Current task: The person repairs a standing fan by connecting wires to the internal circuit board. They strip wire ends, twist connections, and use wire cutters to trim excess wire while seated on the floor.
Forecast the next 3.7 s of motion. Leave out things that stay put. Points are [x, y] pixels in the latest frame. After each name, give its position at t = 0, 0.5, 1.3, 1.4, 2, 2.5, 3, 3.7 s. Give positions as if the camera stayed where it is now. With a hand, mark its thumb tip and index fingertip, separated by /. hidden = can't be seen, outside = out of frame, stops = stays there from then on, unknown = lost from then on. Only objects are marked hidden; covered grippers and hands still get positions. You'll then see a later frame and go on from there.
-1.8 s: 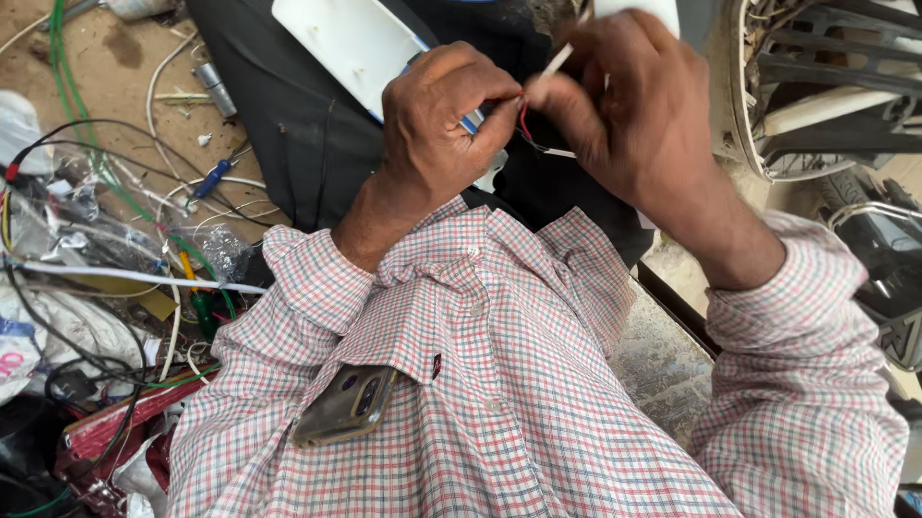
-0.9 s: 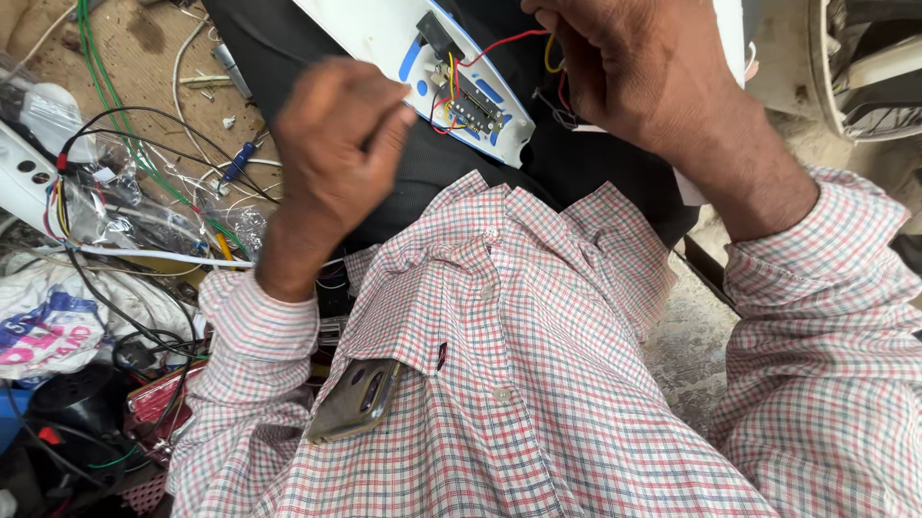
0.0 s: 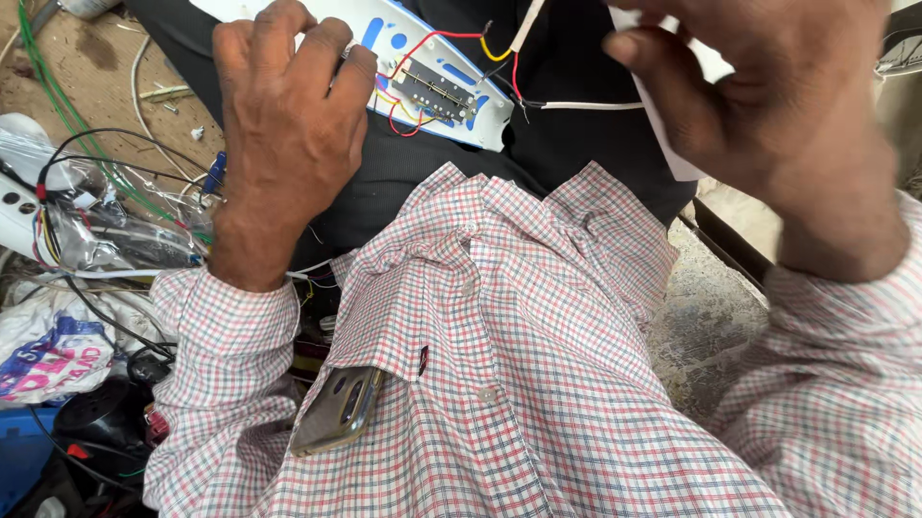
white and blue fan switch panel: [377, 50] [344, 45] stops
white cable with red and yellow leads: [521, 35] [521, 35] [521, 35] [521, 35] [521, 35] [521, 35] [509, 25] [516, 55]
thin black wire with white sleeve: [542, 105] [540, 111] [536, 121] [536, 124] [505, 110] [516, 105] [489, 107] [537, 149]
left hand: [344, 91]/[352, 60] [463, 109]/[453, 69] [471, 63]/[460, 72] [465, 61]/[458, 69] [470, 68]/[464, 70] [460, 69]/[471, 47] [489, 107]/[472, 67] [470, 167]/[463, 158]
right hand: [628, 50]/[639, 37] [516, 117]/[536, 71] [563, 102]/[557, 103] [569, 101]/[557, 98] [520, 109]/[531, 92] [543, 92]/[542, 82] [506, 80]/[506, 44] [490, 185]/[482, 152]

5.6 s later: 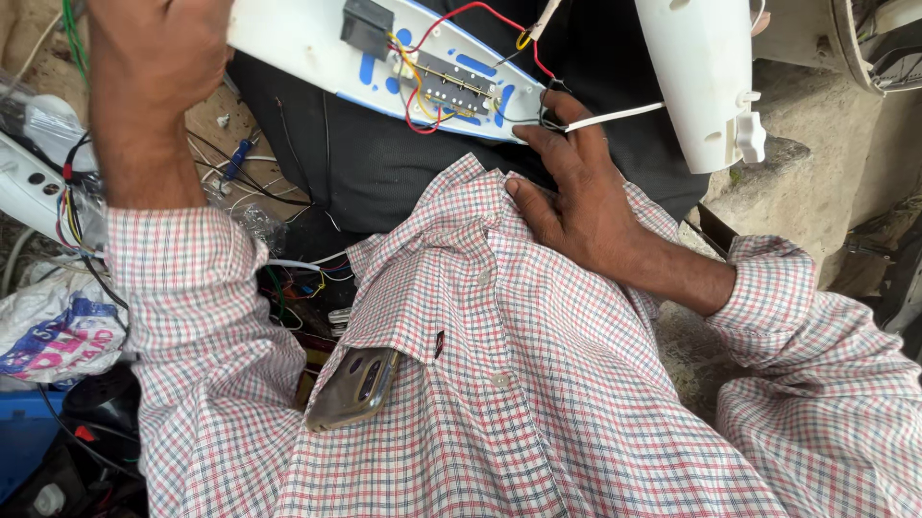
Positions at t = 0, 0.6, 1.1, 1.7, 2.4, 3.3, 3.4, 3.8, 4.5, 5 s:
white and blue fan switch panel: [375, 55] [478, 134] [478, 104] [487, 104] [506, 106] [468, 97] [460, 96] [458, 96] [458, 66] [479, 59]
right hand: [515, 187]/[522, 129] [619, 204]/[618, 170] [556, 199]/[563, 176] [570, 205]/[561, 179] [533, 170]/[544, 155] [522, 196]/[519, 133] [520, 196]/[516, 135] [526, 165]/[530, 139] [528, 151]/[513, 129] [547, 115]/[544, 116]

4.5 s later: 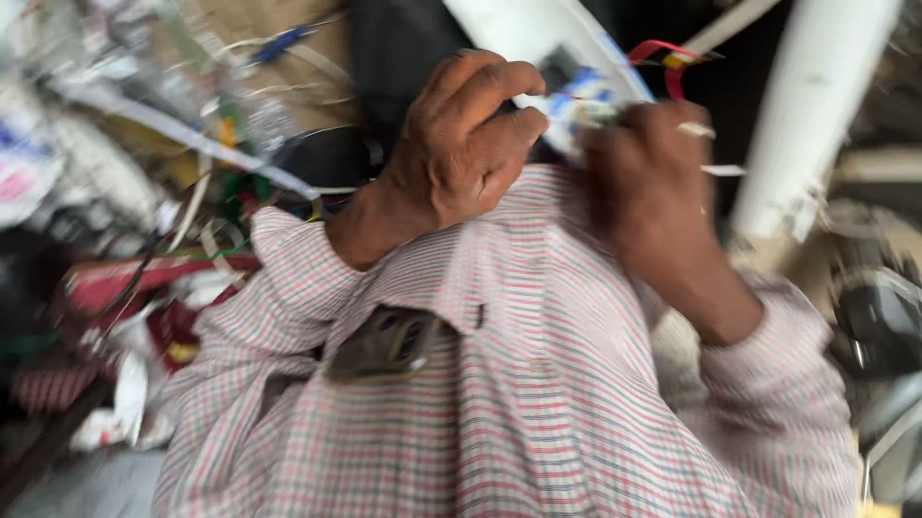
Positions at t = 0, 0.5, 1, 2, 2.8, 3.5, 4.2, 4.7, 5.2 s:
white and blue fan switch panel: [562, 65] [580, 68] [592, 68] [577, 85] [605, 84] stops
orange-handled scissors: hidden hidden hidden [216, 254] [722, 193] [617, 204] [668, 243] [666, 245] [638, 165]
left hand: [517, 129]/[527, 117] [284, 126]/[273, 113] [233, 192]/[242, 175] [222, 250]/[214, 233] [595, 165]/[601, 142] [485, 304]/[476, 271] [422, 157]/[440, 139] [570, 158]/[552, 161] [594, 159]/[616, 136]
right hand: [593, 170]/[594, 145] [623, 145]/[624, 144] [631, 139]/[642, 139] [655, 175]/[670, 170] [730, 205]/[675, 189] [607, 231]/[610, 168] [669, 248]/[647, 244] [664, 269]/[648, 224] [623, 178]/[651, 148]

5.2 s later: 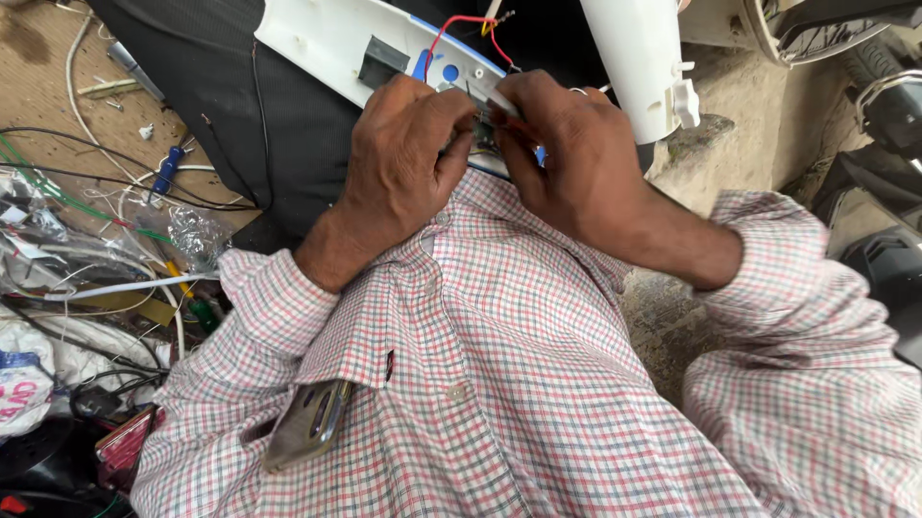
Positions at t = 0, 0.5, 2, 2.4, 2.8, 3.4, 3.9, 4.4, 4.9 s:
white and blue fan switch panel: [403, 65] [403, 65] [494, 40] [496, 38] [492, 44] [442, 72] [468, 66] [484, 63] [477, 64]
orange-handled scissors: [504, 122] [472, 120] [558, 163] [552, 170] [542, 176] [550, 176] [534, 179] [533, 184] [514, 194]
left hand: [471, 134]/[468, 108] [462, 135]/[456, 124] [485, 125]/[484, 133] [491, 118]/[482, 141] [486, 120]/[475, 139] [457, 140]/[448, 144] [469, 136]/[465, 143] [477, 132]/[468, 141] [471, 125]/[457, 139]
right hand: [500, 141]/[506, 102] [480, 131]/[482, 103] [584, 236]/[575, 148] [582, 230]/[561, 154] [566, 240]/[539, 169] [563, 227]/[543, 149] [564, 235]/[533, 159] [555, 246]/[527, 168] [532, 260]/[508, 189]

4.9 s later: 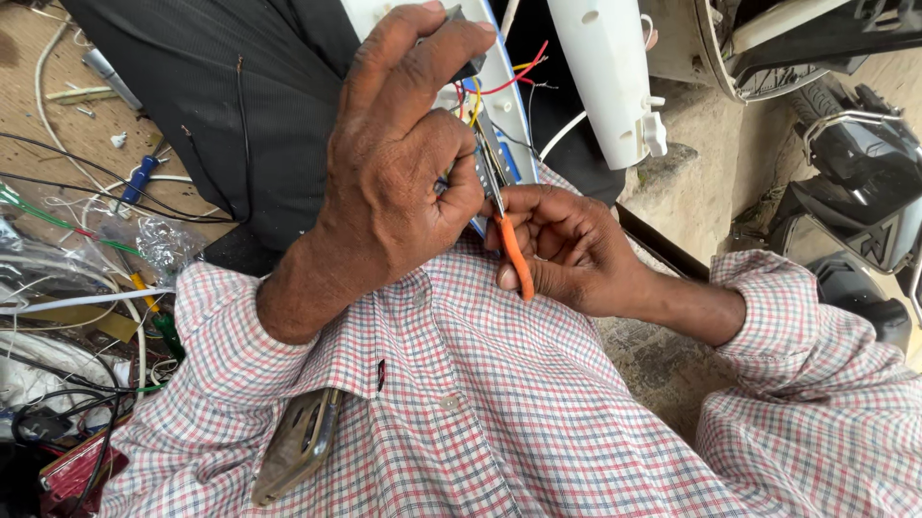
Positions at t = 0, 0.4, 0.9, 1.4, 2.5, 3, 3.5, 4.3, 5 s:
white and blue fan switch panel: [468, 89] [431, 105] [392, 102] [403, 85] [414, 89] [401, 81] stops
orange-handled scissors: [500, 213] [618, 127] [572, 261] [557, 253] stops
thin black wire with white sleeve: [540, 155] [540, 155] [540, 155] [540, 155] [540, 155] [500, 138] [462, 132] [466, 144] [443, 138]
left hand: [458, 146]/[445, 159] [424, 158]/[412, 157] [396, 139]/[391, 145] [427, 144]/[407, 152] [438, 136]/[428, 141] [432, 125]/[431, 113] [411, 112]/[418, 96] [447, 147]/[441, 113] [440, 135]/[444, 111]
right hand: [514, 277]/[492, 208] [599, 192]/[613, 114] [576, 259]/[572, 250] [425, 161]/[424, 139] [550, 151]/[545, 139] [507, 118]/[516, 96] [494, 150]/[492, 136] [468, 153]/[473, 141] [449, 150]/[454, 140]

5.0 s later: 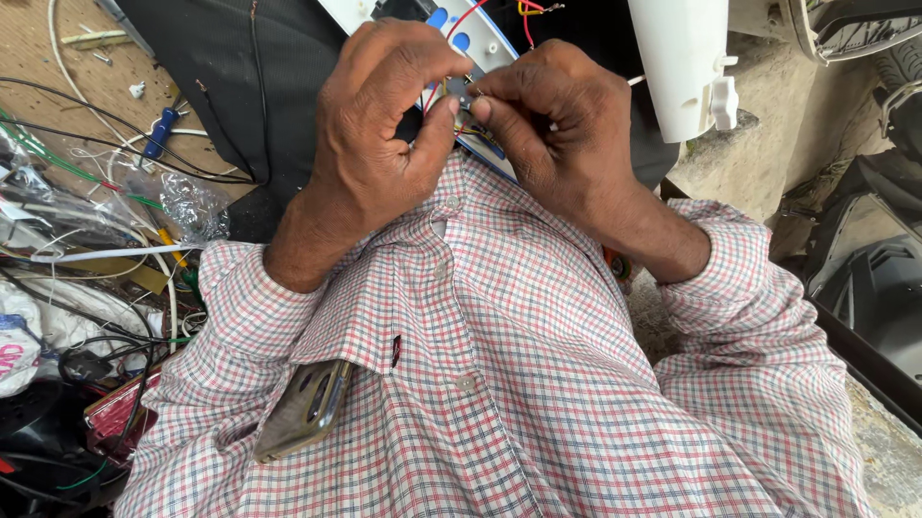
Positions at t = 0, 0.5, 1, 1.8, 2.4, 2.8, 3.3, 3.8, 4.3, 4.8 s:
thin black wire with white sleeve: [473, 98] [519, 89] [498, 92] [592, 89] [597, 86] [589, 89] [582, 91] [571, 89] stops
left hand: [469, 91]/[475, 64] [472, 96]/[472, 90] [471, 105]/[468, 99] [464, 86]/[474, 25] [461, 76]/outside [438, 71]/[432, 4] [441, 73]/[441, 56] [450, 71]/[442, 64] [438, 93]/[440, 70] [427, 99]/[413, 96]
right hand: [479, 109]/[485, 97] [516, 102]/[523, 74] [503, 99]/[520, 67] [442, 107]/[465, 70] [451, 110]/[461, 86] [452, 111]/[457, 92] [440, 111]/[447, 89] [425, 112]/[439, 91] [433, 107]/[439, 93] [435, 116]/[439, 97]

